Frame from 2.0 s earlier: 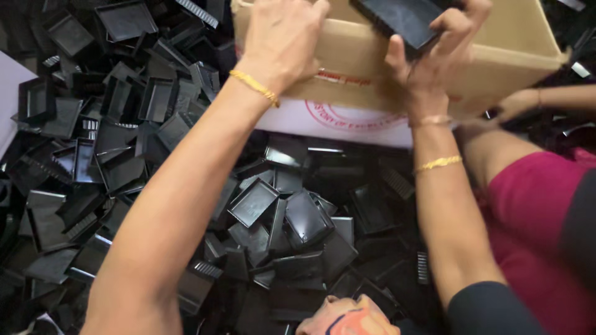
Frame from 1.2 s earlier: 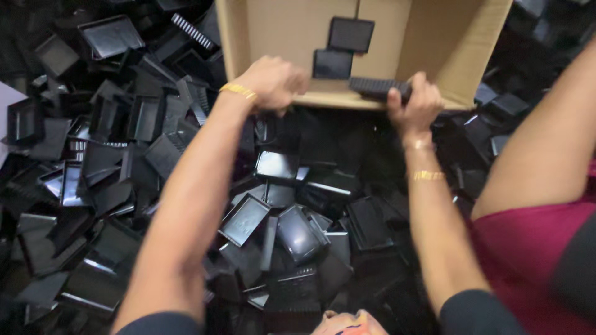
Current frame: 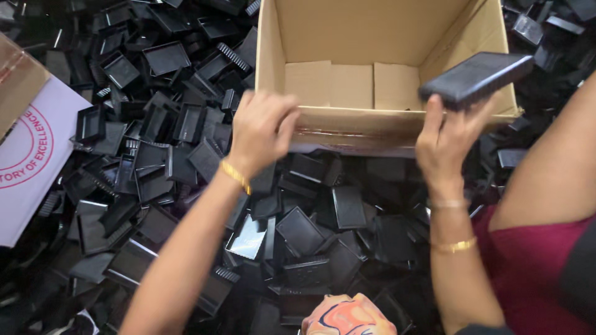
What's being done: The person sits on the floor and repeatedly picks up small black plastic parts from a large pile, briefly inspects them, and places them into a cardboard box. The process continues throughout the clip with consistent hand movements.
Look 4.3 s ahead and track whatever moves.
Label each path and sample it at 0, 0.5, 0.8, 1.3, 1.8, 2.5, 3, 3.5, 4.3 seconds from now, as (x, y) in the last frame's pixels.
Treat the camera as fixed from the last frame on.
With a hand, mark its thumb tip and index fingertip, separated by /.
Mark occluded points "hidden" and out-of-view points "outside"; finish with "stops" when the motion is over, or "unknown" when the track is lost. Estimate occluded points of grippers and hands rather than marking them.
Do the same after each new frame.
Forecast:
black plastic case: hidden (340, 226) (355, 223) (331, 218) (340, 216) (357, 222) (402, 34) hidden hidden
black plastic case: hidden hidden hidden hidden hidden hidden hidden (352, 175) (349, 192)
left hand: (295, 119)/(295, 109) (317, 192)/(319, 156) (308, 199)/(297, 169) (335, 228)/(319, 196) (347, 242)/(335, 208) (337, 245)/(336, 215) (316, 170)/(323, 154) (334, 179)/(333, 172) (345, 244)/(333, 198)
right hand: (434, 104)/(447, 90) (327, 254)/(332, 243) (340, 255)/(342, 246) (345, 208)/(335, 184) (360, 228)/(349, 188) (402, 210)/(372, 203) (387, 119)/(394, 116) (338, 178)/(355, 151) (371, 195)/(376, 159)

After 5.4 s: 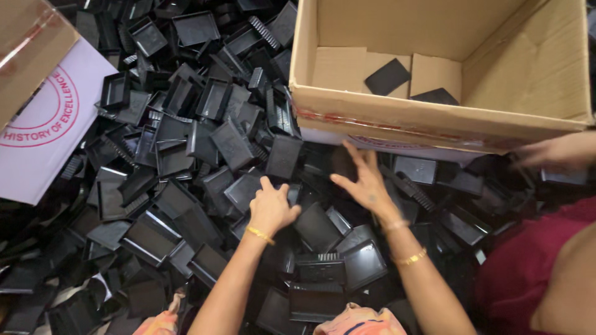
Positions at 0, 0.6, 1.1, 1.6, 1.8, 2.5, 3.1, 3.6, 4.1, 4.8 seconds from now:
black plastic case: (343, 167) (339, 196) (342, 194) (351, 196) (358, 196) (445, 86) stops
black plastic case: hidden hidden hidden hidden hidden hidden (378, 205) (336, 206) (339, 202) (354, 200)
left hand: (299, 210)/(285, 191) (333, 219)/(330, 151) (344, 224)/(330, 186) (357, 238)/(351, 188) (329, 207)/(333, 181) (308, 225)/(299, 202) (300, 205)/(291, 197) (317, 237)/(330, 174) (343, 230)/(319, 196) (327, 212)/(326, 184)
right hand: (330, 180)/(341, 143) (359, 203)/(350, 178) (373, 212)/(373, 176) (380, 210)/(382, 176) (369, 205)/(383, 165) (367, 225)/(347, 194) (373, 222)/(386, 177) (345, 236)/(352, 177) (353, 235)/(365, 170) (375, 199)/(382, 180)

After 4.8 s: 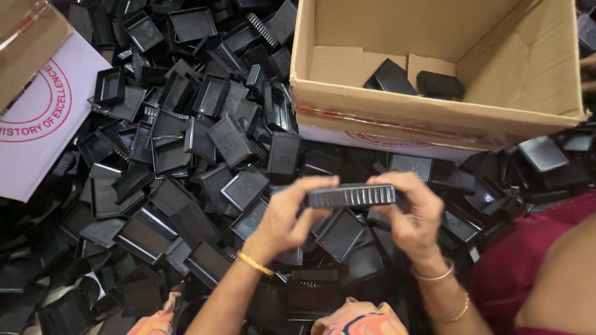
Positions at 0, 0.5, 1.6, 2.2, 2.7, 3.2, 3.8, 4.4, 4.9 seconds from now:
black plastic case: (351, 196) (409, 64) (409, 64) (409, 64) (409, 64) (409, 64) (409, 64) hidden hidden
black plastic case: hidden (354, 182) (342, 195) (366, 208) (371, 205) (376, 209) (391, 204) (411, 72) (411, 72)
black plastic case: hidden hidden hidden hidden hidden hidden hidden (318, 224) (353, 196)
left hand: (324, 209)/(324, 181) (314, 187)/(317, 180) (343, 197)/(332, 168) (377, 239)/(361, 202) (375, 239)/(358, 204) (377, 235)/(365, 205) (351, 221)/(357, 189) (301, 174)/(290, 151) (345, 205)/(332, 168)
right hand: (371, 196)/(379, 177) (363, 197)/(341, 162) (354, 210)/(351, 184) (398, 240)/(379, 194) (412, 234)/(388, 184) (400, 238)/(378, 193) (459, 212)/(422, 182) (333, 262)/(322, 226) (382, 191)/(378, 176)

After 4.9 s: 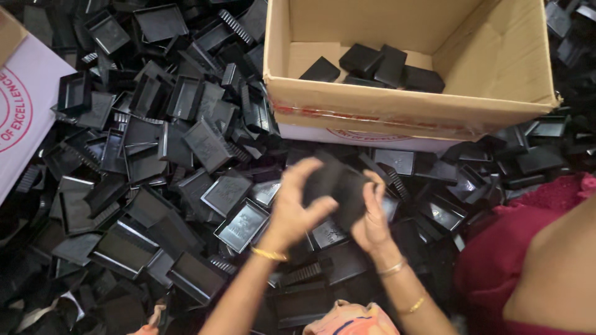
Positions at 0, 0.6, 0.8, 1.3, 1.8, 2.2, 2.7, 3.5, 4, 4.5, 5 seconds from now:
black plastic case: (339, 193) (347, 202) (359, 200) (436, 9) (392, 61) (392, 61) (392, 61) (392, 61) (392, 61) hidden hidden
black plastic case: hidden hidden hidden hidden (327, 166) (412, 179) (401, 181) (349, 195) (355, 202) (412, 45) (395, 61)
left hand: (331, 204)/(315, 166) (356, 229)/(348, 190) (355, 234)/(348, 194) (275, 147)/(278, 139) (307, 195)/(312, 176) (338, 202)/(344, 182) (334, 204)/(336, 190) (357, 213)/(336, 177) (357, 234)/(349, 188) (285, 175)/(273, 150) (314, 202)/(311, 193)
right hand: (367, 187)/(363, 172) (391, 190)/(356, 167) (397, 176)/(361, 172) (407, 111)/(430, 90) (327, 182)/(334, 170) (396, 190)/(440, 160) (410, 185)/(433, 154) (377, 202)/(369, 165) (378, 191)/(365, 166) (413, 108)/(444, 95) (360, 192)/(364, 167)

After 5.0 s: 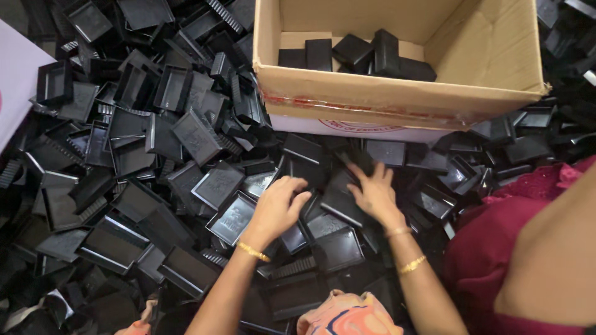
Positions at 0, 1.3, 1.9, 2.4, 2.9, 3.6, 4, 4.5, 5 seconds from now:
black plastic case: (359, 163) (359, 189) (374, 195) (369, 189) (311, 39) stops
black plastic case: hidden hidden hidden hidden (203, 129) (316, 181) (323, 184) (321, 176) (407, 9)
left hand: (306, 194)/(303, 185) (355, 218)/(351, 177) (373, 220)/(372, 180) (363, 210)/(351, 172) (228, 134)/(181, 109) (318, 206)/(306, 166) (316, 211)/(312, 175) (315, 205)/(303, 169) (270, 151)/(267, 141)
right hand: (351, 184)/(355, 160) (394, 210)/(383, 159) (411, 206)/(398, 164) (439, 158)/(420, 143) (319, 205)/(302, 179) (321, 217)/(331, 154) (327, 214)/(332, 154) (335, 185)/(331, 154) (378, 98)/(408, 77)

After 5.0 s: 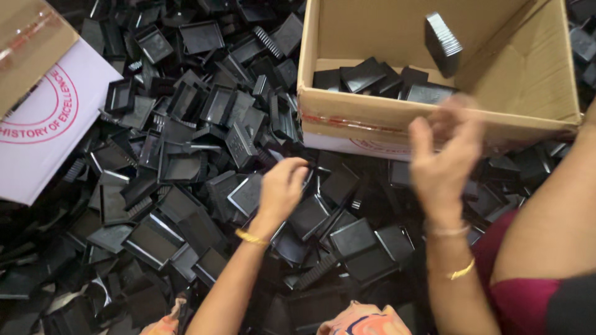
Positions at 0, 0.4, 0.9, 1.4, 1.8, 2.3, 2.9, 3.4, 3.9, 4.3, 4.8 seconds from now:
black plastic case: (443, 44) (416, 85) (416, 85) (416, 85) (416, 85) (416, 85) (416, 85) (416, 85) hidden hidden hidden
black plastic case: hidden (379, 188) (394, 194) (399, 199) (363, 212) (363, 201) (373, 202) (463, 29) (443, 81) stops
black plastic case half: hidden hidden hidden hidden hidden hidden hidden hidden (335, 199) (383, 218) (384, 209)
left hand: (304, 166)/(301, 157) (342, 201)/(335, 164) (298, 181)/(297, 157) (290, 174)/(293, 163) (358, 222)/(349, 178) (369, 228)/(358, 188) (362, 232)/(358, 195) (323, 183)/(316, 157) (297, 155)/(295, 149) (343, 193)/(341, 160) (364, 204)/(362, 173)
right hand: (412, 123)/(443, 105) (366, 201)/(380, 175) (382, 196)/(398, 169) (409, 187)/(405, 170) (360, 203)/(365, 182) (398, 207)/(378, 182) (406, 203)/(390, 174) (412, 116)/(448, 87) (339, 223)/(342, 199) (391, 232)/(408, 193) (397, 222)/(405, 191)

